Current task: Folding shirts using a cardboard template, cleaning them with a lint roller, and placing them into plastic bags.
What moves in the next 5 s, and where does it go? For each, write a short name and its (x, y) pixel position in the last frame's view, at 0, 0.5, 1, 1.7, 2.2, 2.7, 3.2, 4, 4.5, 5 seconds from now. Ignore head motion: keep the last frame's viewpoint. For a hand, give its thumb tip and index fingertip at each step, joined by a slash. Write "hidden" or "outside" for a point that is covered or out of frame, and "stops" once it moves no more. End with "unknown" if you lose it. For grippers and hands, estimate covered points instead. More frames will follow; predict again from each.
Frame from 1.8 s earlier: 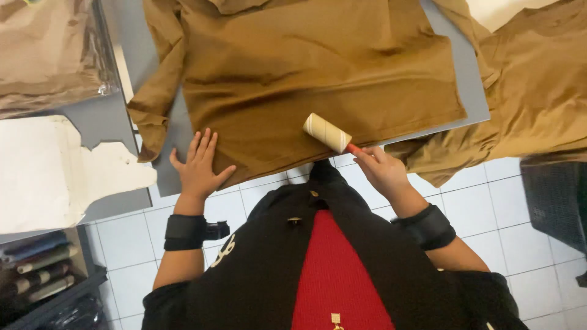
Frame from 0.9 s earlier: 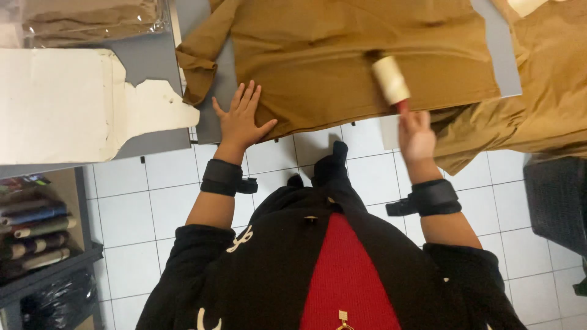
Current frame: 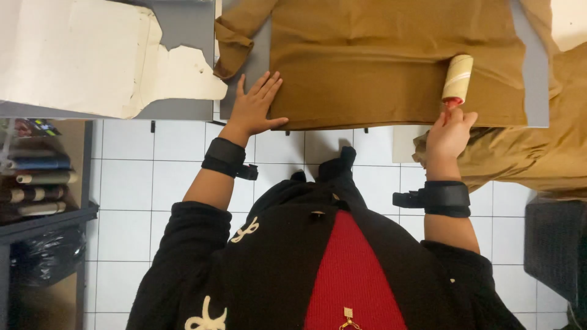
lint roller with red handle: (457, 84) (363, 87) (345, 106) (513, 105) (394, 94) (479, 85) (445, 71) (489, 65) (484, 77) (482, 89)
brown long-sleeved shirt: (390, 29) (390, 29) (396, 42) (388, 41) stops
left hand: (287, 122)/(279, 80) (287, 122)/(279, 79) (282, 109)/(276, 99) (283, 114)/(279, 80) (283, 110)/(276, 80) (279, 109)/(270, 78) (279, 109)/(269, 77) (281, 112)/(269, 74) (283, 111)/(274, 74) (268, 93)/(249, 73)
right hand: (438, 114)/(445, 111) (379, 117)/(380, 115) (374, 129)/(371, 123) (482, 128)/(508, 125) (408, 125)/(413, 114) (460, 115)/(464, 111) (427, 101)/(430, 97) (463, 86)/(473, 81) (472, 112)/(477, 108) (509, 112)/(512, 97)

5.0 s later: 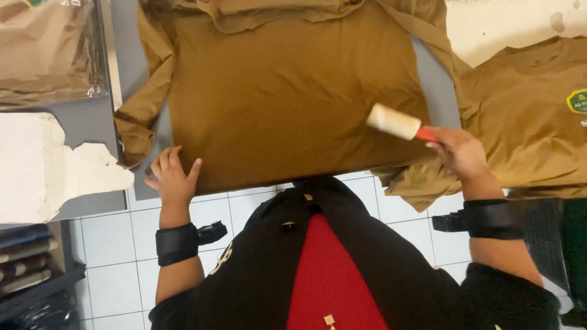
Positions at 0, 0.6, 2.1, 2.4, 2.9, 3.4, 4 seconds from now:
lint roller with red handle: (402, 125) (401, 98) (331, 125) (393, 93) (310, 111) (289, 105) (381, 77)
brown long-sleeved shirt: (295, 82) (295, 82) (304, 82) (325, 78) (320, 82) (316, 82) (306, 72)
left hand: (203, 163)/(181, 148) (214, 160)/(172, 136) (228, 177)/(220, 167) (239, 163)/(238, 152) (239, 151)/(222, 128) (237, 160)/(229, 140) (221, 146)/(205, 114)
right hand: (431, 143)/(429, 130) (437, 86)/(422, 82) (355, 149)/(358, 131) (382, 128)/(396, 111) (322, 142)/(323, 124) (312, 129)/(311, 111) (405, 97)/(407, 83)

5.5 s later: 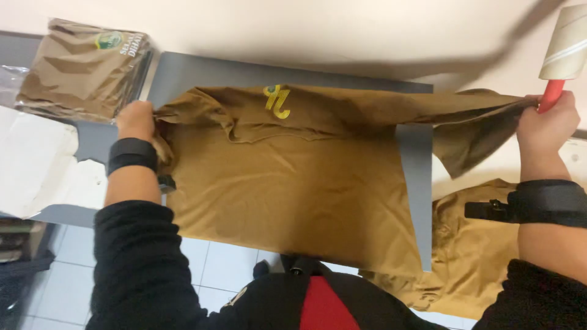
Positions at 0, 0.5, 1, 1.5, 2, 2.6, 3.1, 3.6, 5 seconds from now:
lint roller with red handle: (563, 57) (533, 77) (503, 98) (360, 165) (362, 88) (336, 105) (447, 83) (397, 187) (364, 194)
brown long-sleeved shirt: (293, 151) (300, 156) (292, 173) (280, 173) (277, 162) (280, 159) (288, 158) (291, 187) (310, 183)
left hand: (144, 112)/(146, 109) (77, 119)/(92, 110) (170, 139)/(174, 129) (188, 158)/(196, 156) (205, 148)/(212, 126) (202, 101)/(196, 84) (178, 125)/(176, 119) (205, 199)/(204, 173) (227, 194)/(228, 178)

